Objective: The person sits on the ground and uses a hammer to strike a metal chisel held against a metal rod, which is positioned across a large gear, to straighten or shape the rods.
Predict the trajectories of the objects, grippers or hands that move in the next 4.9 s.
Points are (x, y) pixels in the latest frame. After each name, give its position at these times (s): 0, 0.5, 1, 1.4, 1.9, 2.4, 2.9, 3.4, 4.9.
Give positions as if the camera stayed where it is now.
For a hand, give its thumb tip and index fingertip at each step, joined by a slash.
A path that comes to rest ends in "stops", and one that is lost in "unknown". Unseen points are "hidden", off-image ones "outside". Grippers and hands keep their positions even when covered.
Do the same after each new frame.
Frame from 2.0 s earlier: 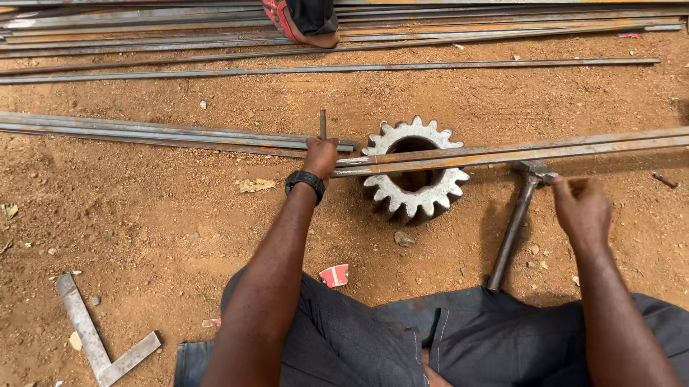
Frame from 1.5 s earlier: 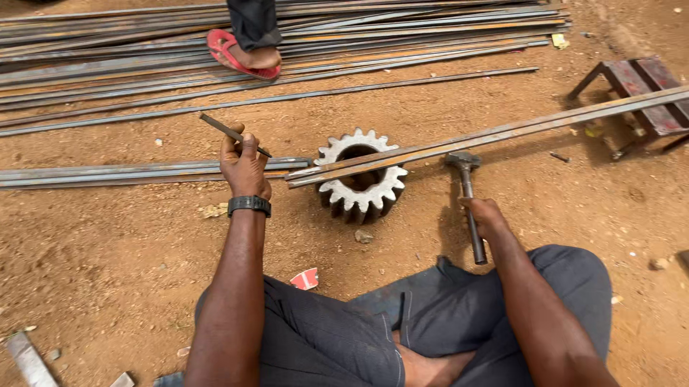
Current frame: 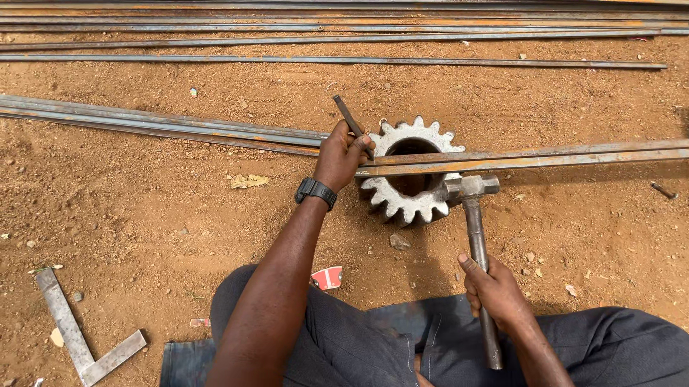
metal-handled hammer: (477, 245) (473, 247) (470, 242) (563, 125) (451, 182) (441, 242) (443, 241) (442, 243) (459, 240)
dark metal chisel: (353, 126) (356, 127) (369, 131) (382, 135) (378, 137) (365, 128) (366, 130) (376, 139) (401, 124)
pair of long rusty square rods: (519, 158) (519, 158) (519, 158) (519, 158) (519, 158) (519, 158) (519, 158) (519, 158) (533, 155)
left hand: (366, 138)/(364, 136) (367, 139)/(365, 136) (376, 145)/(371, 137) (381, 147)/(379, 133) (377, 145)/(373, 137) (373, 146)/(374, 140) (376, 147)/(374, 138) (381, 155)/(375, 145) (396, 157)/(389, 142)
right hand: (462, 260)/(469, 274) (458, 262)/(464, 274) (462, 258)/(464, 267) (536, 211)/(574, 153) (454, 218)/(465, 176) (438, 267)/(453, 236) (438, 266)/(451, 237) (438, 265)/(452, 235) (453, 266)/(472, 234)

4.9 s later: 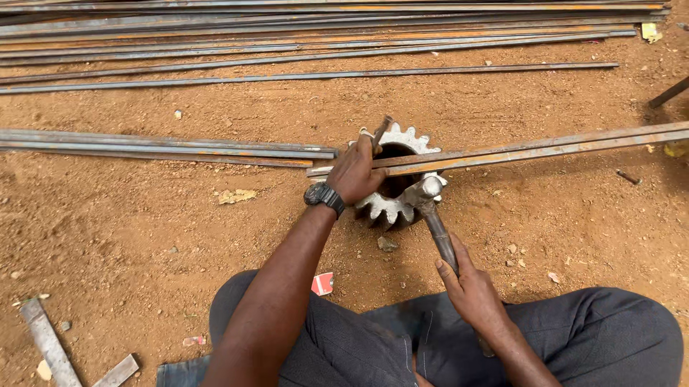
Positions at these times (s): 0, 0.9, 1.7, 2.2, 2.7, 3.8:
metal-handled hammer: (441, 239) (451, 242) (510, 225) (531, 222) (524, 220) (496, 231)
dark metal chisel: (378, 135) (316, 147) (325, 155) (325, 156) (332, 160) (333, 158)
pair of long rusty square rods: (497, 154) (533, 151) (509, 152) (507, 150) stops
left hand: (376, 166)/(368, 152) (330, 186)/(315, 163) (328, 192)/(322, 172) (326, 189)/(319, 173) (318, 192)/(327, 178) (317, 187)/(325, 179)
right hand: (438, 263)/(453, 232) (449, 261)/(460, 232) (499, 243)/(509, 221) (521, 232)/(526, 214) (512, 232)/(521, 214) (484, 249)/(501, 223)

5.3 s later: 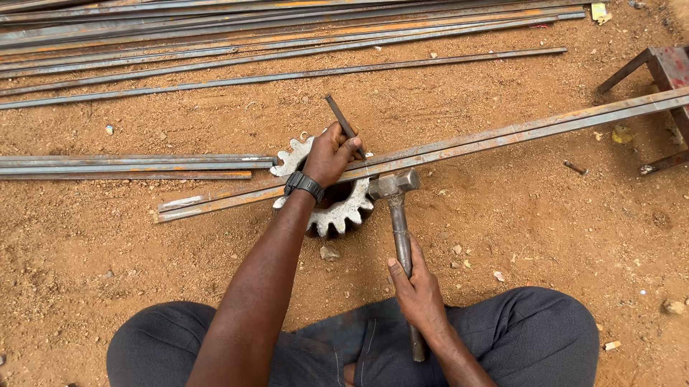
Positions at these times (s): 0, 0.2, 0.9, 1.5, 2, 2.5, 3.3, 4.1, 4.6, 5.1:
metal-handled hammer: (402, 242) (402, 242) (401, 241) (404, 240) (411, 243) (497, 157) (401, 251) (399, 254) (573, 191) (428, 209)
dark metal chisel: (346, 126) (343, 128) (346, 129) (358, 137) (350, 130) (367, 141) (353, 128) (358, 134) (373, 151) (363, 139)
left hand: (354, 141)/(352, 140) (354, 142)/(354, 140) (356, 143)/(355, 138) (360, 148)/(358, 142) (361, 147)/(355, 138) (367, 151)/(362, 147) (360, 149)/(358, 145) (366, 153)/(363, 143) (371, 164)/(369, 151) (364, 156)/(361, 152)
right hand: (391, 263)/(411, 234) (391, 263)/(411, 234) (391, 262)/(410, 234) (394, 260)/(413, 231) (401, 264)/(422, 235) (473, 230)/(519, 174) (392, 269)/(411, 238) (393, 267)/(412, 239) (494, 262)/(565, 206) (425, 242)/(444, 200)

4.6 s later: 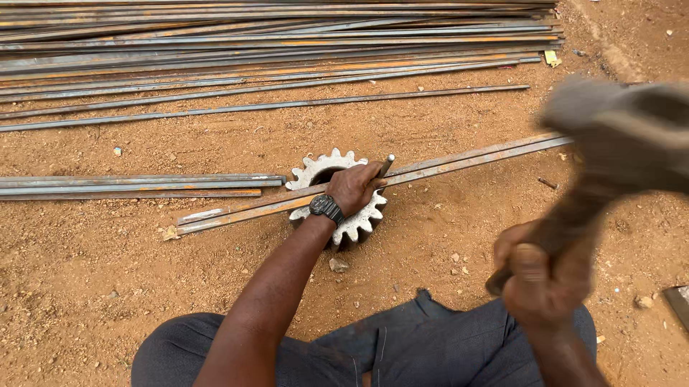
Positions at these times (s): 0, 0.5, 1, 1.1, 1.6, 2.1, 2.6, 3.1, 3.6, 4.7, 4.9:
metal-handled hammer: (587, 188) (444, 218) (446, 256) (449, 254) (447, 253) (444, 254) (439, 255) (442, 254) (450, 253) stops
dark metal chisel: (384, 169) (373, 158) (350, 146) (363, 157) (326, 173) (219, 194) (195, 205) (182, 188) (346, 142) (350, 144) (352, 144)
pair of long rusty square rods: (431, 169) (431, 169) (441, 167) (449, 166) (441, 167) (379, 175) (361, 181) (354, 182) (348, 184) stops
left hand: (383, 181)/(380, 169) (375, 174)/(371, 170) (355, 177)/(346, 163) (358, 188)/(350, 171) (323, 201)/(314, 190) (226, 224)/(207, 210) (205, 236)/(189, 224) (209, 224)/(202, 202) (359, 153)/(355, 151) (362, 159)/(356, 157) (365, 159)/(359, 155)
right hand: (526, 250)/(580, 201) (444, 247)/(457, 210) (437, 261)/(440, 254) (438, 261)/(441, 251) (438, 262)/(447, 246) (434, 262)/(446, 246) (430, 264)/(440, 248) (435, 257)/(434, 251) (443, 253)/(442, 249) stops

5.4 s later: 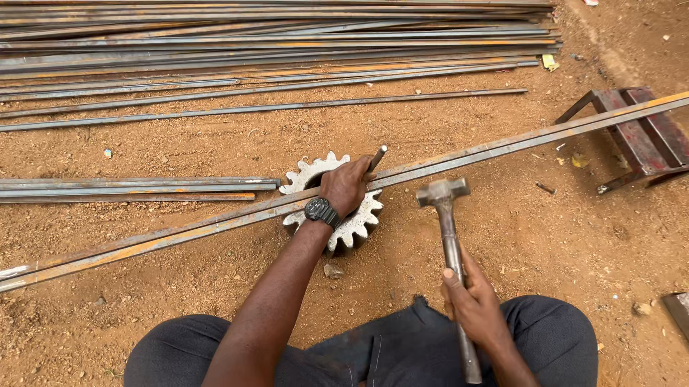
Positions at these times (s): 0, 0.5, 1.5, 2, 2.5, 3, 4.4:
metal-handled hammer: (453, 256) (426, 195) (440, 275) (440, 272) (645, 222) (447, 260) (438, 271)
dark metal chisel: (375, 162) (376, 160) (369, 151) (374, 156) (378, 166) (346, 141) (211, 201)
left hand: (371, 170)/(368, 166) (368, 166)/(368, 165) (376, 171)/(370, 162) (377, 174)/(373, 160) (377, 180)/(373, 171) (355, 157)/(355, 152) (213, 228)/(202, 215)
right hand: (446, 272)/(456, 241) (437, 219)/(458, 161) (434, 281)/(448, 257) (433, 283)/(450, 251) (525, 223)/(646, 171) (436, 274)/(455, 242) (429, 284)/(446, 257)

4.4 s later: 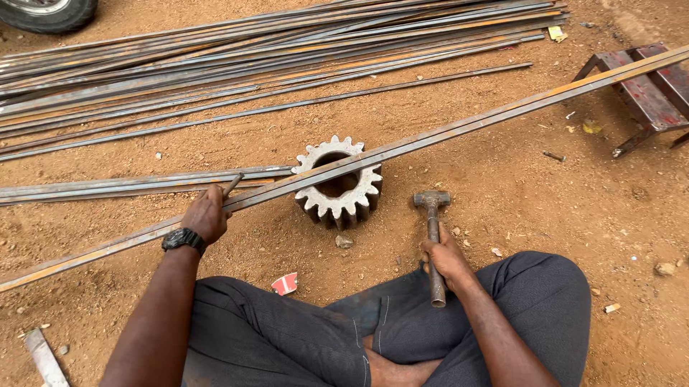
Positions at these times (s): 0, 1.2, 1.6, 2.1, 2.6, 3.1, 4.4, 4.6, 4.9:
metal-handled hammer: (434, 234) (431, 232) (437, 235) (434, 233) (434, 235) (435, 197) (463, 237) stops
dark metal chisel: (228, 188) (284, 139) (341, 130) (346, 133) (348, 133) (368, 139) (337, 131) (346, 134) (348, 134)
left hand: (232, 211)/(222, 201) (304, 168)/(300, 151) (356, 142)/(352, 140) (358, 146)/(354, 143) (359, 147)/(356, 142) (360, 151)/(360, 148) (346, 135)/(346, 132) (352, 139)/(354, 141) (354, 140)/(356, 143)
right hand: (424, 246)/(443, 222) (423, 243)/(438, 218) (429, 243)/(443, 218) (424, 242)/(440, 218) (424, 245)/(441, 221) (427, 236)/(449, 193) (457, 244)/(467, 221) stops

